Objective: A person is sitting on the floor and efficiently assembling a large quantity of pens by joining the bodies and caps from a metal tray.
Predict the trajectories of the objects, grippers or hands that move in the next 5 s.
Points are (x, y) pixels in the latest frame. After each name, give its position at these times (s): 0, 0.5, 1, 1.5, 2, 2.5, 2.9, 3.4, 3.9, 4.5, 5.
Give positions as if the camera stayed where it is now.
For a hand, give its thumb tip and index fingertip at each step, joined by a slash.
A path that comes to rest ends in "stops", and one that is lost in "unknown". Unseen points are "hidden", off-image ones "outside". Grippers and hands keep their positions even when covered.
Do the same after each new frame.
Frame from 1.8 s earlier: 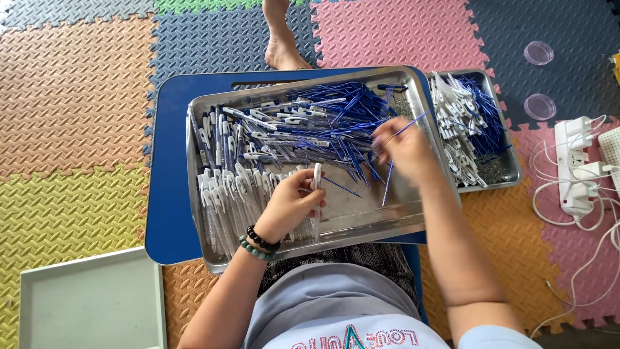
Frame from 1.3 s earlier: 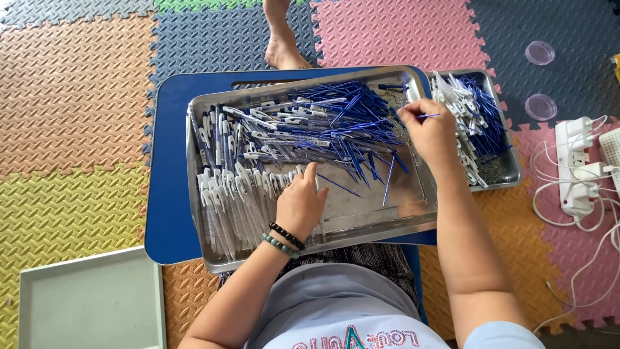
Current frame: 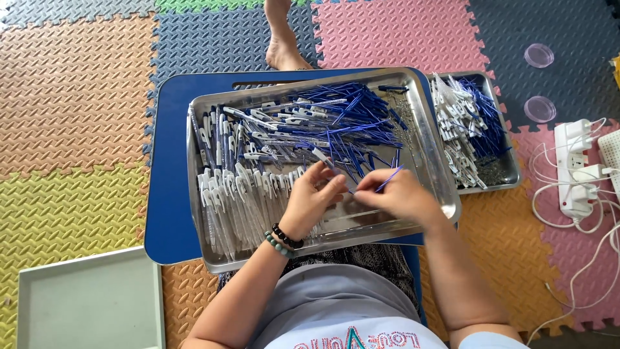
thin blue plastic rod: (387, 180) (372, 163) (366, 166) (355, 194) (376, 149) (390, 120) (363, 165) (390, 136) (359, 163) (392, 146) (365, 164)
clear pen barrel with white clip: (336, 174) (327, 179) (330, 182) (329, 186) (335, 197) (335, 206) (332, 211) (334, 210) (342, 209) (342, 209) (328, 196)
blue pen insert: hidden hidden hidden hidden (338, 164) (332, 157) (339, 179) (359, 155) hidden hidden hidden
left hand: (344, 178)/(333, 161) (328, 182)/(325, 158) (333, 185)/(325, 159) (333, 186)/(327, 165) (339, 198)/(339, 173) (337, 201)/(331, 174) (335, 199)/(333, 180) (342, 209)/(334, 183) (327, 171)/(319, 149) (330, 177)/(327, 170) (326, 182)/(326, 175)
right hand: (356, 199)/(356, 193) (340, 166)/(344, 161) (334, 170)/(342, 166) (332, 183)/(330, 184) (338, 155)/(339, 161) (359, 122)/(367, 112) (335, 167)/(330, 181) (361, 135)/(357, 149) (325, 185)/(326, 177) (385, 158)/(385, 147) (332, 171)/(330, 167)

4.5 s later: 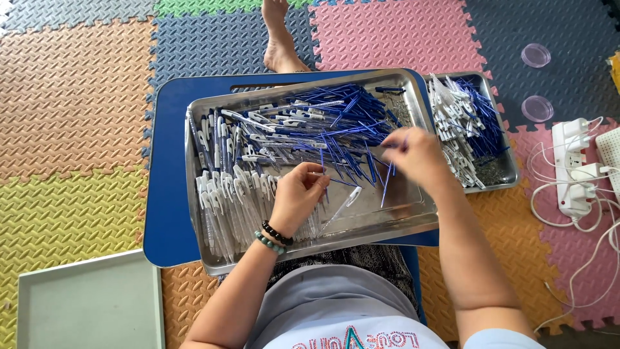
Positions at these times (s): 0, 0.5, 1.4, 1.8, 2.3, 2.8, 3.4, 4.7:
thin blue plastic rod: (389, 146) (362, 165) (367, 156) (370, 152) (365, 158) (363, 171) (376, 142) (391, 134)
clear pen barrel with white clip: (342, 207) (326, 197) (318, 204) (314, 206) hidden hidden hidden hidden
clear pen barrel with white clip: hidden hidden (296, 143) (311, 156) (327, 181) (328, 184) (333, 193) (334, 221)
blue pen insert: hidden hidden hidden hidden hidden hidden (334, 158) (365, 141)
left hand: (328, 178)/(324, 171) (324, 183)/(323, 177) (318, 185)/(313, 184) (310, 163)/(316, 148) (328, 181)/(329, 163) (330, 182)/(330, 164) (335, 193)/(338, 178) (341, 214)/(330, 175)
right hand: (382, 159)/(382, 147) (329, 172)/(328, 168) (331, 143)/(329, 140) (340, 148)/(338, 133) (333, 169)/(339, 164) (330, 170)/(338, 169) (345, 146)/(338, 152) (363, 135)/(358, 147)

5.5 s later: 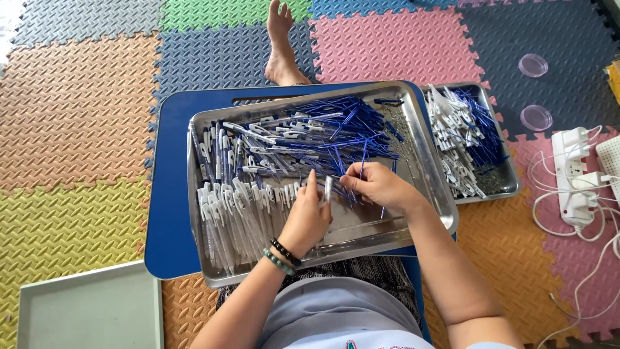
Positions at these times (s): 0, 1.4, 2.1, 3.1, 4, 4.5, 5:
thin blue plastic rod: (364, 160) hidden (389, 179) (363, 180) (353, 198) (366, 157) (369, 145)
clear pen barrel with white clip: hidden hidden (341, 181) (327, 197) (326, 198) (330, 207) (327, 213)
left hand: (329, 205)/(313, 171) (320, 211)/(322, 201) (336, 188)/(326, 172) (337, 197)/(327, 164) (335, 197)/(323, 166) (339, 205)/(337, 182) (334, 207)/(334, 185)
right hand: (340, 179)/(348, 189) (350, 174)/(351, 170) (361, 206)/(363, 204) (331, 184)/(338, 182) (328, 188)/(329, 189) (330, 164)/(331, 169) (334, 156)/(338, 163)

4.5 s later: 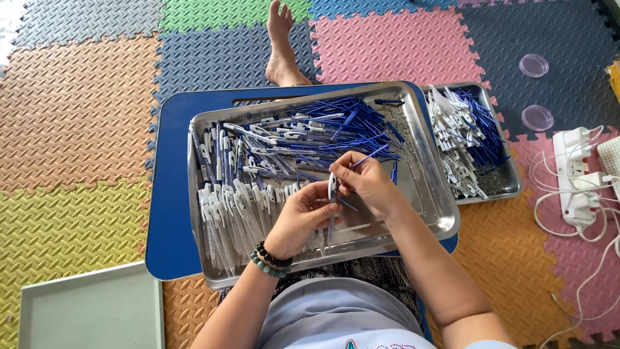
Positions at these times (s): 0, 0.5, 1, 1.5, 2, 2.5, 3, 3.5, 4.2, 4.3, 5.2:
thin blue plastic rod: (367, 157) (370, 146) (371, 144) (391, 117) (354, 150) (386, 131) (393, 112) (394, 116) (396, 121) (396, 122) (370, 164)
clear pen barrel with white clip: (331, 207) (328, 213) (328, 214) (327, 226) (329, 222) (325, 223) (326, 221) (317, 207) (314, 206) (314, 206) hidden
blue pen insert: hidden (336, 176) (335, 174) (334, 171) (329, 167) (358, 139) hidden hidden hidden hidden hidden
left hand: (340, 206)/(338, 183) (335, 208)/(336, 186) (335, 209)/(335, 187) (334, 225)/(329, 180) (335, 218)/(327, 177) (332, 211)/(332, 194) (332, 216)/(331, 194) (332, 208)/(324, 198) (325, 212)/(321, 191) (325, 212)/(322, 192) (326, 176)/(330, 164)
right hand: (332, 165)/(332, 170) (335, 157)/(339, 164) (339, 154)/(335, 157) (357, 117)/(356, 123) (324, 165)/(328, 172) (352, 133)/(358, 140) (361, 118)/(372, 126) (351, 146)/(357, 140) (370, 154)/(372, 155) (387, 135)/(390, 133) (371, 156)/(370, 147)

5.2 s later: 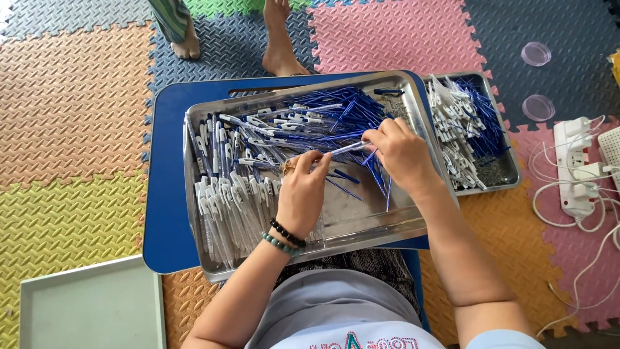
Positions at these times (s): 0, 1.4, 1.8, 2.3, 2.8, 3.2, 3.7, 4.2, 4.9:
thin blue plastic rod: (369, 156) (361, 170) (360, 175) (368, 165) (368, 153) (363, 167) (358, 168) (354, 176) (363, 143)
clear pen barrel with white clip: (339, 151) (322, 180) (322, 180) (322, 185) (322, 187) (324, 187) (323, 186) (322, 188) (329, 192)
left hand: (324, 169)/(329, 157) (327, 184)/(322, 159) (330, 183)/(323, 158) (328, 187)/(324, 163) (326, 190)/(323, 166) (329, 189)/(324, 167) (329, 188)/(323, 167) (327, 188)/(320, 169) (333, 196)/(327, 168)
right hand: (370, 148)/(369, 139) (324, 172)/(332, 168) (324, 173)/(331, 170) (331, 166)/(337, 165) (337, 159)/(342, 153) (325, 173)/(337, 170) (324, 172)/(335, 171) (324, 172)/(331, 174) (347, 164)/(343, 163)

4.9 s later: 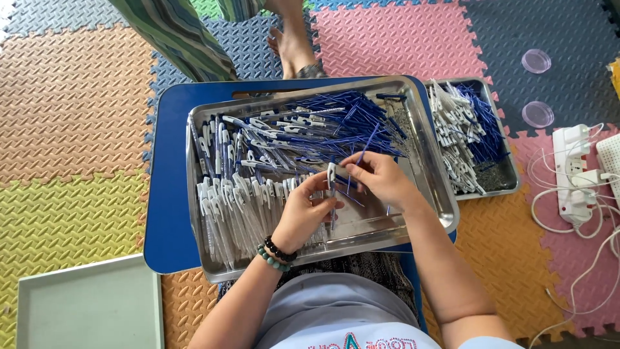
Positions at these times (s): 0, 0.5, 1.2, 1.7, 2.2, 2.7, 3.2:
thin blue plastic rod: (366, 147) (369, 132) (366, 134) (374, 112) (355, 148) (357, 155) (389, 134)
clear pen barrel with white clip: (331, 195) (339, 201) (341, 205) (333, 206) (335, 217) (345, 238) (342, 215)
blue pen insert: hidden (347, 168) (347, 167) (346, 173) (345, 179) (352, 171) (393, 187)
left hand: (336, 199)/(330, 171) (342, 208)/(342, 177) (346, 206)/(347, 179) (337, 206)/(326, 170) (340, 206)/(330, 184) (354, 232)/(341, 194) (348, 219)/(331, 177)
right hand: (350, 168)/(346, 166) (350, 152)/(347, 152) (348, 158)/(344, 158) (359, 135)/(355, 136) (354, 174)/(351, 173) (350, 181)/(357, 189) (386, 154)/(391, 145)

